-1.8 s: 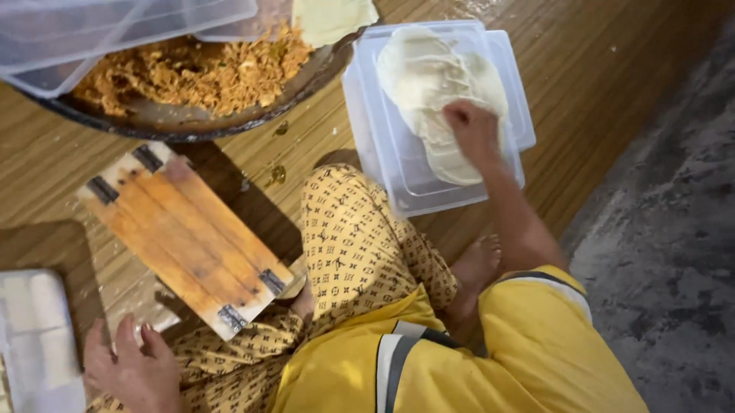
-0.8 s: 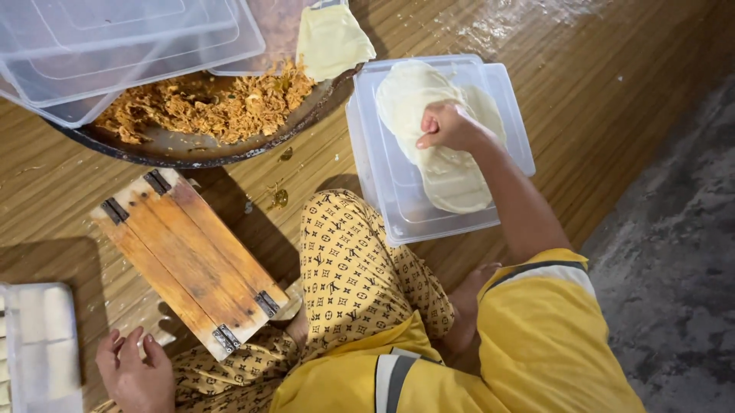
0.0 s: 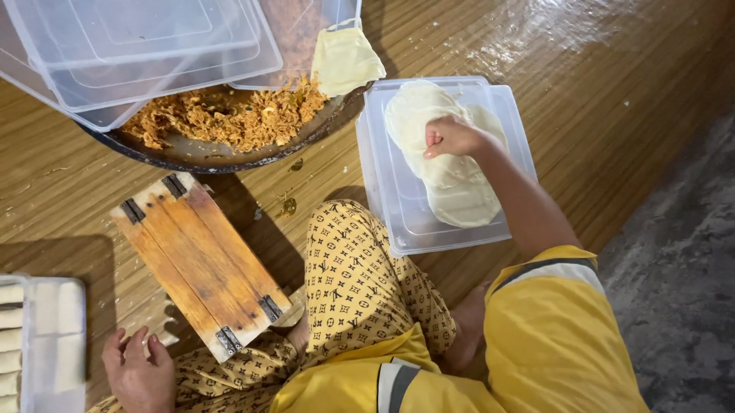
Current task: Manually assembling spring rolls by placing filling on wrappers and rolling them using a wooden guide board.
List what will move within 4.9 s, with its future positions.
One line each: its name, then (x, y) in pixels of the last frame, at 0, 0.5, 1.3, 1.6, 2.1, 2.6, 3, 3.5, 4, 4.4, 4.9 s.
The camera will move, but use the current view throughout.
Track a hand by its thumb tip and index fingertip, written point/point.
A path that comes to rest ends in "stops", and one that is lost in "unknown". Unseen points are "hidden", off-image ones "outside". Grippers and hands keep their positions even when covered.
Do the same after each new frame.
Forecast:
pale spring roll wrapper: (423, 120) (421, 118) (442, 93) (494, 37) (335, 109) (187, 287) (216, 344) (204, 318) (225, 346) (212, 338) (173, 305)
left hand: (151, 340)/(144, 334) (149, 341)/(144, 336) (152, 348)/(146, 344) (146, 346)/(141, 340) (209, 229)/(213, 216) (200, 282)/(195, 273) (192, 337)/(198, 310) (175, 343)/(186, 316) (235, 326)/(237, 298) (204, 316)/(206, 329) (134, 339)/(136, 335)
right hand: (430, 157)/(433, 148) (420, 123)/(422, 143) (451, 68)/(457, 68) (497, 5)/outside (324, 83)/(320, 59) (215, 340)/(200, 311) (191, 272)/(178, 271) (235, 289)/(226, 281) (203, 285)/(237, 306) (250, 309)/(245, 292) (235, 259)/(220, 263)

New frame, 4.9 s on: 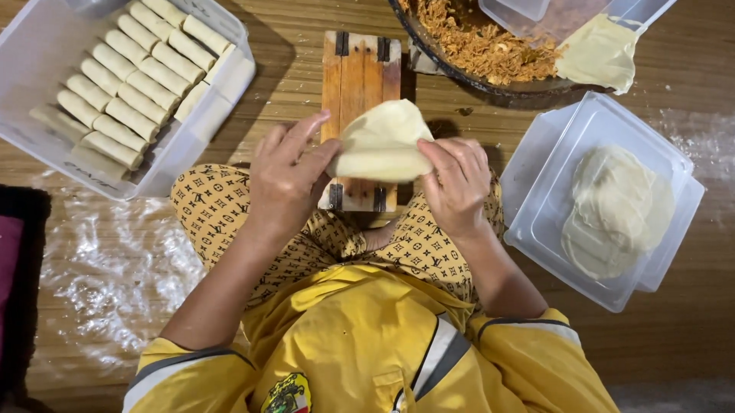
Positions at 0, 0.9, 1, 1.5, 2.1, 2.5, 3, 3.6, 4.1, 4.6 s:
pale spring roll wrapper: (381, 143) (359, 86) (357, 101) (352, 126) (339, 107) stops
portion of orange shredded filling: hidden hidden hidden hidden hidden (446, 31) (442, 28) (346, 148) stops
left hand: (333, 144)/(335, 142) (332, 105)/(344, 97) (326, 125)/(339, 113) (339, 171)/(335, 136) (319, 117)/(317, 100) (314, 107)/(309, 93) (305, 114)/(300, 101) (337, 157)/(342, 144) (348, 156)/(348, 141) (346, 151)/(343, 139)
right hand: (427, 150)/(419, 143) (399, 118)/(389, 108) (396, 135)/(386, 123) (383, 171)/(376, 149) (453, 42)/(447, 34) (452, 33)/(445, 21) (445, 27)/(446, 17) (358, 151)/(349, 136) (361, 152)/(357, 132) (451, 67)/(455, 59)

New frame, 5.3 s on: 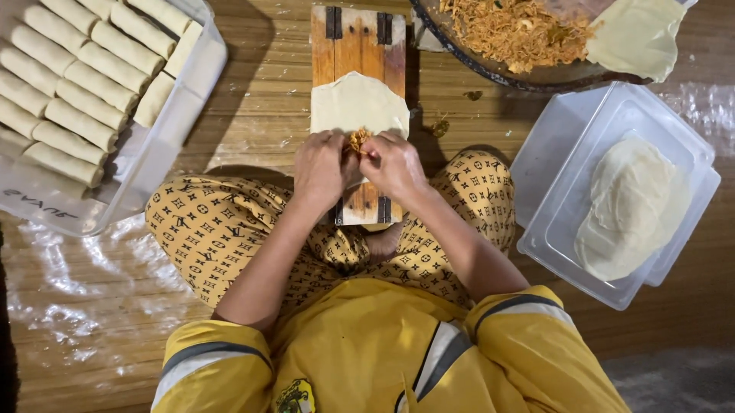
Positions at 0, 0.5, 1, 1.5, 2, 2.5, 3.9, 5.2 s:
portion of orange shredded filling: (358, 140) (360, 147) (365, 152) (362, 154) (360, 156) (359, 156) (356, 150) (357, 140)
left hand: (350, 156)/(342, 152) (342, 150)/(336, 140) (351, 146)/(357, 143) (352, 164)/(352, 143) (350, 173)/(354, 144) (347, 175)/(346, 139) (345, 183)/(345, 184) (338, 151)/(338, 149)
right hand: (364, 157)/(365, 152) (377, 155)/(379, 149) (383, 152)/(376, 147) (368, 168)/(365, 146) (377, 148)/(371, 143) (390, 155)/(379, 146) (477, 85)/(475, 87) (377, 148)/(375, 145)

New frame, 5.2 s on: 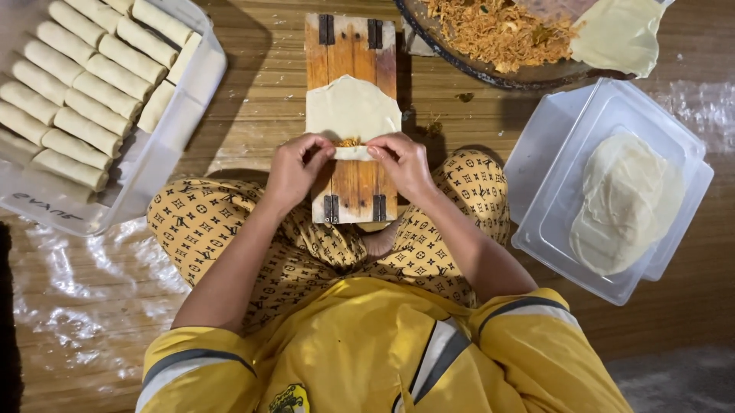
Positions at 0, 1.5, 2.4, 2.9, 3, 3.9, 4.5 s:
pale spring roll wrapper: (353, 118) (343, 115) (338, 116) (341, 117) (340, 117) (332, 112) (337, 117)
portion of orange shredded filling: (350, 142) (333, 145) hidden hidden hidden hidden hidden
left hand: (332, 154)/(332, 152) (383, 198)/(364, 153) (359, 180)/(365, 144) (364, 175)/(359, 143) (367, 174)/(358, 143) (318, 145)/(311, 148) (349, 157)/(344, 153)
right hand: (370, 150)/(369, 147) (358, 136)/(339, 139) (367, 210)/(390, 178) (385, 207)/(396, 177) (391, 204)/(399, 173) (329, 151)/(329, 149) (336, 112)/(342, 86)

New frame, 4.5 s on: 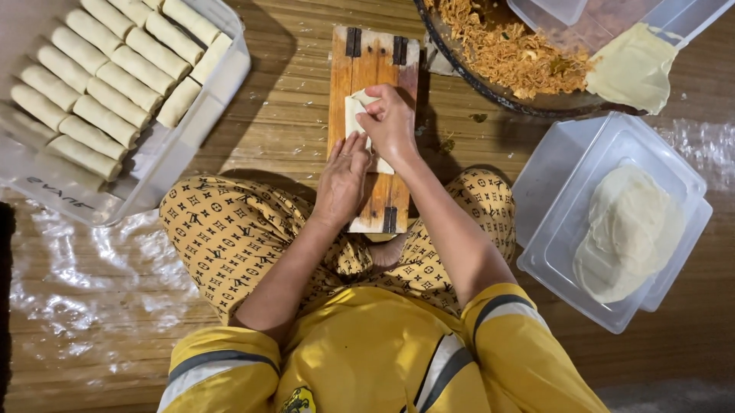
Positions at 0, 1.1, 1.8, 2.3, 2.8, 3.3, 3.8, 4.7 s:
pale spring roll wrapper: (361, 124) (372, 129) (359, 128) (369, 132) (374, 133) (375, 133) (375, 125) (382, 114)
left hand: (370, 164)/(365, 159) (362, 169)/(360, 157) (363, 167)/(363, 160) (367, 178)/(364, 163) (363, 168)/(364, 165) (367, 164)/(364, 162) (365, 151)/(368, 138) (364, 127)/(368, 108)
right hand: (359, 119)/(367, 94) (393, 137)/(391, 135) (366, 112)/(370, 117) (391, 115)/(390, 104) (390, 172)/(392, 172) (389, 170)/(386, 164) (388, 144)/(390, 139) (394, 124)/(386, 99)

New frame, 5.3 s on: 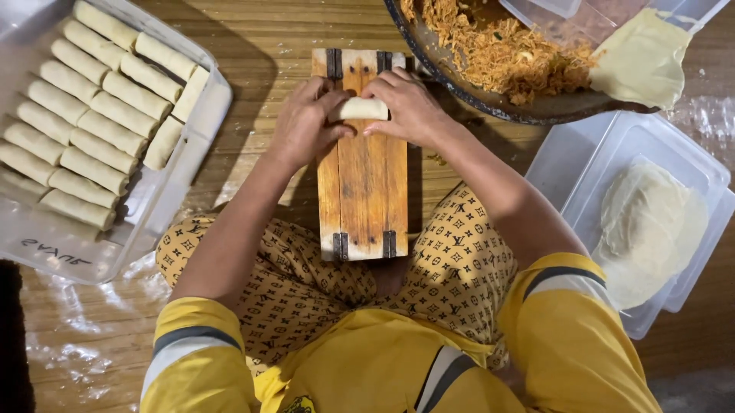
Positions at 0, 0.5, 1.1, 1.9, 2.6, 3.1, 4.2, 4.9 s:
pale spring roll wrapper: (362, 109) (354, 157) (342, 156) (342, 248) (229, 231) (66, 184) hidden hidden
left hand: (354, 130)/(348, 96) (338, 152)/(332, 140) (334, 165)/(338, 140) (325, 248)/(326, 224) (207, 232)/(207, 217) (66, 193)/(66, 194) (69, 149)/(67, 151) unknown
right hand: (372, 132)/(367, 99) (364, 159)/(382, 152) (342, 168)/(337, 142) (353, 260)/(343, 240) (265, 247)/(258, 221) (283, 238)/(272, 229) (448, 219)/(446, 215) (642, 198)/(638, 200)

